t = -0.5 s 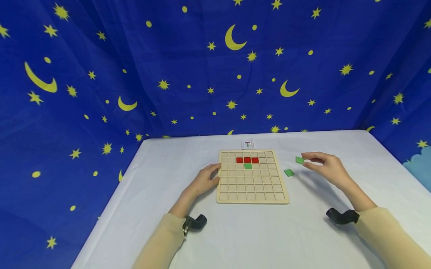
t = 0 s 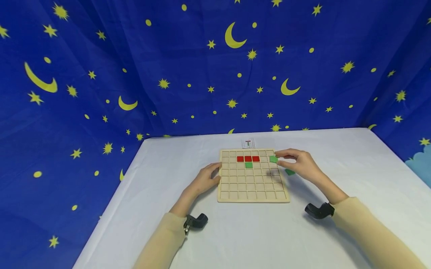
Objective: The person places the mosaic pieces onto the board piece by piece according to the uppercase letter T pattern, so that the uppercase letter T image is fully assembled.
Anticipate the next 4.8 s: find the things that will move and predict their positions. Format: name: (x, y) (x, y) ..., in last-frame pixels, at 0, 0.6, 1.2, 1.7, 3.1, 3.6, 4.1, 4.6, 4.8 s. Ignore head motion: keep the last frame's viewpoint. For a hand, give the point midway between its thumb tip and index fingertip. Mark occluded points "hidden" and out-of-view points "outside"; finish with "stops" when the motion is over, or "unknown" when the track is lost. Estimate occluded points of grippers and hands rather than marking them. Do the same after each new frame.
green square mosaic tile: (273, 159) (254, 161) (250, 165) (250, 171) stops
right hand: (275, 159) (255, 160) (251, 164) (250, 170) (249, 170) (248, 163) (271, 155) (291, 159) (294, 161)

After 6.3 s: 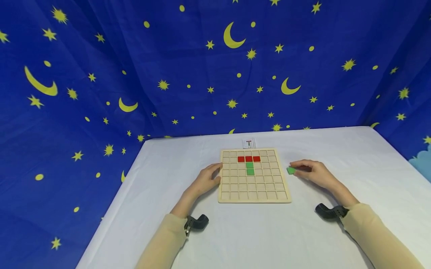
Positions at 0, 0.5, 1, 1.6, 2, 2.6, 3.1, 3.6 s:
green square mosaic tile: (291, 170) (292, 161) (282, 158) (264, 160) (255, 165) (251, 171) (251, 177) hidden
right hand: (291, 168) (292, 159) (282, 157) (264, 160) (255, 163) (252, 170) (250, 175) unknown

